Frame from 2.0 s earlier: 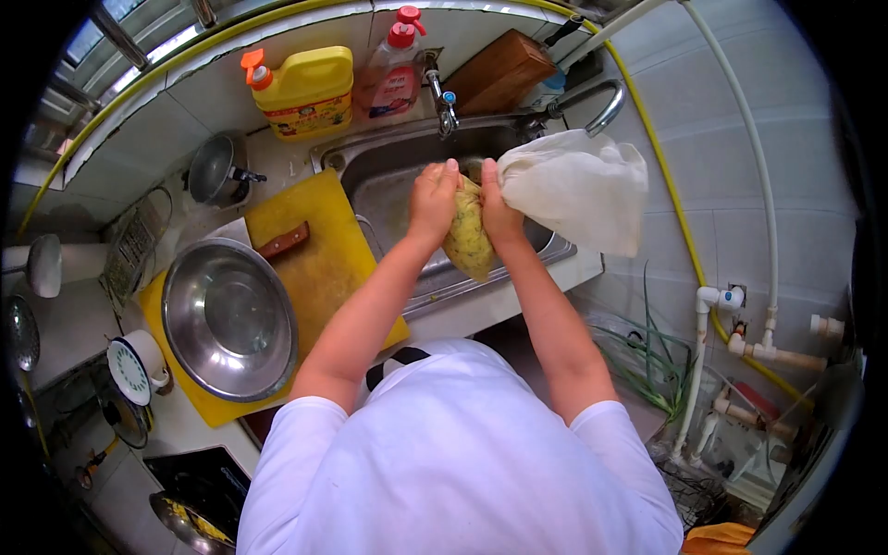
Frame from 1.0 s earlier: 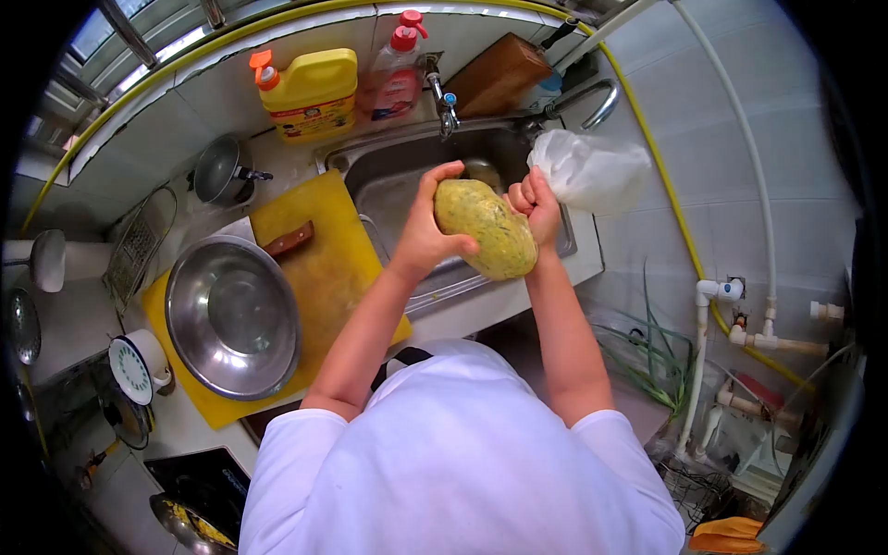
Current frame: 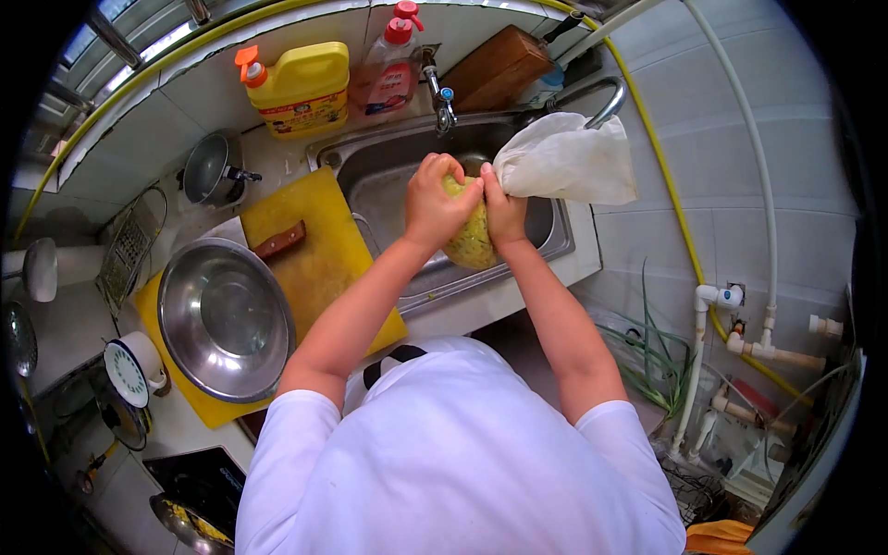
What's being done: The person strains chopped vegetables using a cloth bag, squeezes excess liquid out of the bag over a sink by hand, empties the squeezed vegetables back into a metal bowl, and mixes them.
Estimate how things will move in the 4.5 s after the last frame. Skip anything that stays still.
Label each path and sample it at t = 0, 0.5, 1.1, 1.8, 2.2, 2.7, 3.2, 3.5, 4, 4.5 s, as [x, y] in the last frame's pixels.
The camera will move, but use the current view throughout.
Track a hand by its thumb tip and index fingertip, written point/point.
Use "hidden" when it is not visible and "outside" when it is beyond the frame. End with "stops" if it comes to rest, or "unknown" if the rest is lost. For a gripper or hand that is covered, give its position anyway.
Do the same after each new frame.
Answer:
white cloth straining bag: [502, 191] [502, 190] [530, 189] [507, 212] [500, 198] [500, 193] [504, 199] [490, 236] [311, 331] [177, 421]
large metal bowl: [225, 321] [225, 321] [225, 321] [225, 321] [225, 321] [225, 321] [225, 321] [225, 321] [225, 321] [216, 342]
left hand: [478, 184]/[454, 181] [464, 166]/[450, 178] [511, 259]/[506, 245] [487, 243]/[473, 203] [478, 211]/[465, 204] [470, 196]/[461, 197] [478, 206]/[469, 206] [459, 213]/[469, 219] [331, 375]/[303, 312] [168, 449]/[139, 419]
right hand: [485, 168]/[485, 168] [479, 173]/[482, 170] [534, 174]/[530, 203] [507, 173]/[512, 201] [486, 182]/[484, 186] [485, 184]/[481, 177] [493, 192]/[490, 187] [520, 194]/[522, 218] [375, 318]/[366, 330] [232, 361]/[222, 324]

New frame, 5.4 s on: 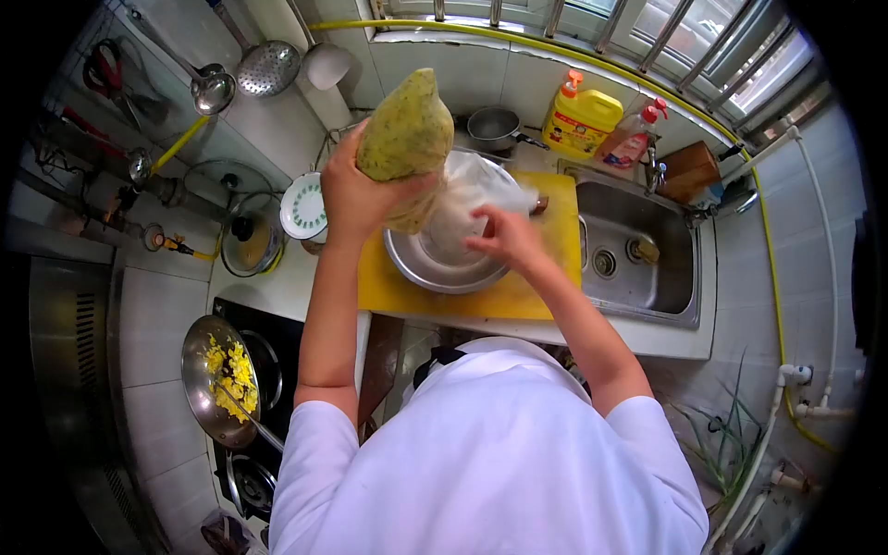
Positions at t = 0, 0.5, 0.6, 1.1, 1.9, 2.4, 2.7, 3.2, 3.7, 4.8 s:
white cloth straining bag: [423, 166] [459, 181] [459, 182] [441, 182] [445, 192] [434, 192] [456, 204] [460, 227] [460, 232] [464, 214]
left hand: [426, 176]/[384, 125] [443, 191]/[437, 135] [444, 186]/[434, 129] [426, 177]/[418, 117] [421, 199]/[425, 154] [408, 215]/[419, 146] [431, 222]/[439, 161] [434, 231]/[433, 177] [382, 220]/[383, 218] [381, 219]/[382, 218]
right hand: [469, 246]/[478, 206] [495, 216]/[494, 200] [495, 234]/[501, 178] [488, 233]/[492, 184] [496, 181]/[492, 157] [489, 149]/[490, 144] [492, 168]/[491, 173] [510, 177]/[510, 181] [528, 187]/[526, 192] [545, 179]/[540, 183]

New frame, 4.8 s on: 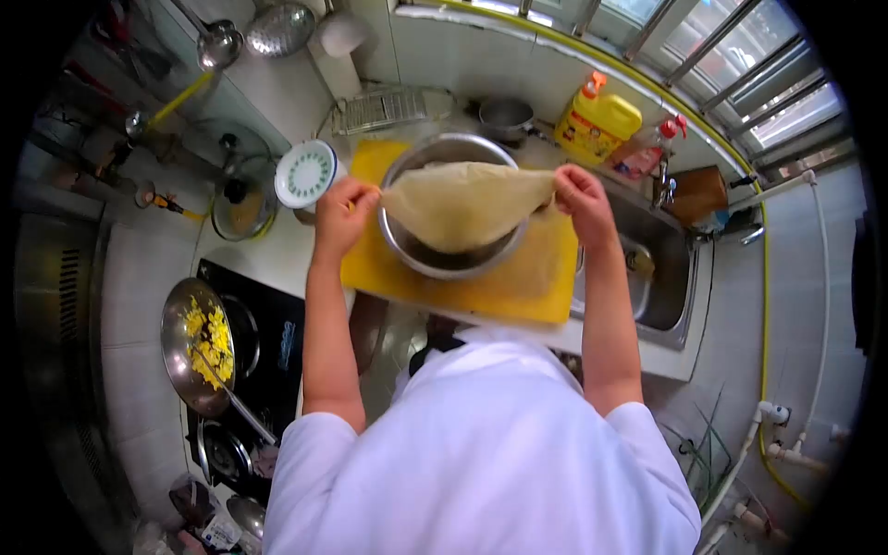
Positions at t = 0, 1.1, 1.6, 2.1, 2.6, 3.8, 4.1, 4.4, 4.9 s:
white cloth straining bag: [465, 203] [440, 137] [456, 195] [456, 182] [452, 176] [479, 176] [466, 177] [488, 136] [538, 154]
chopped yellow-green vegetables: hidden hidden hidden hidden hidden [419, 252] [419, 252] [419, 252] [398, 207]
left hand: [378, 197]/[379, 196] [267, 100]/[282, 95] [373, 151]/[371, 151] [356, 119]/[352, 120] [348, 137]/[326, 122] [443, 220]/[441, 208] [429, 197]/[419, 179] [416, 211]/[388, 178] [459, 232]/[424, 192]
right hand: [554, 178]/[548, 182] [631, 75]/[612, 75] [546, 156]/[541, 159] [551, 149]/[557, 142] [493, 141]/[498, 130] [499, 116]/[501, 107] [499, 136]/[502, 125] [535, 78]/[543, 77] [639, 64]/[639, 54]

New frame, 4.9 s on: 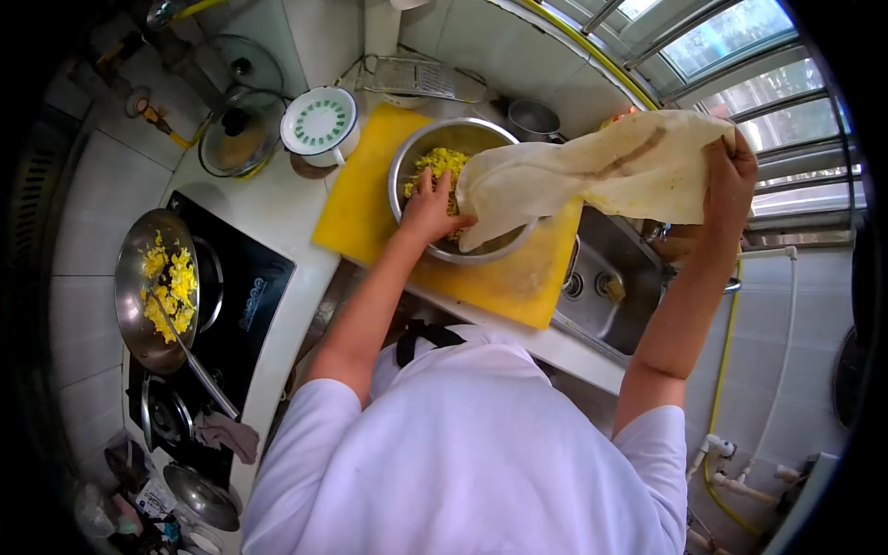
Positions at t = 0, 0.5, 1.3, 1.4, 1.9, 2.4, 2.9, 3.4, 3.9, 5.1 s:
white cloth straining bag: [590, 169] [580, 189] [597, 188] [601, 182] [599, 176] [590, 155] [613, 130] [638, 137] [620, 143] [573, 151]
chopped yellow-green vegetables: [438, 180] [441, 180] [448, 184] [449, 186] [450, 187] [463, 197] [467, 210] [482, 205] [519, 248] [519, 248]
left hand: [471, 220]/[442, 171] [469, 224]/[484, 176] [456, 214]/[479, 206] [444, 211]/[466, 199] [451, 197]/[465, 180] [463, 178]/[471, 171] [448, 183]/[444, 175] [469, 213]/[479, 190] [485, 163]/[486, 171] [439, 188]/[449, 167]
right hand: [707, 129]/[706, 120] [686, 165]/[684, 152] [714, 165]/[715, 152] [714, 163]/[716, 151] [712, 151]/[711, 132] [668, 117]/[665, 106] [723, 84]/[715, 77] [728, 91]/[717, 78] [713, 102]/[699, 97] [707, 124]/[695, 93]

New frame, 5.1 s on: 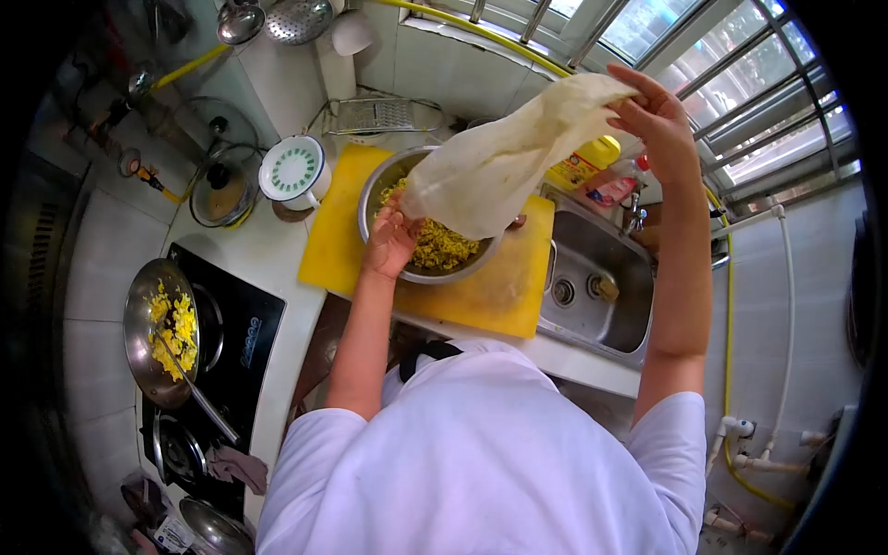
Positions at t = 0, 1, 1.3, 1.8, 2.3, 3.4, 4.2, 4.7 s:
white cloth straining bag: [506, 155] [513, 168] [515, 166] [518, 152] [513, 149] [522, 160] [526, 170] [579, 164]
left hand: [397, 214]/[407, 194] [395, 184]/[390, 183] [376, 187]/[398, 188] [420, 227]/[422, 215] [386, 181]/[390, 173] [414, 193]/[405, 181] [385, 188]/[380, 183] [374, 183]/[387, 186]
right hand: [629, 93]/[611, 65] [637, 97]/[641, 103] [631, 95]/[614, 99] [638, 83]/[622, 76] [630, 98]/[614, 99] [628, 104]/[636, 103] [644, 103]/[635, 115] [754, 125]/[741, 115]

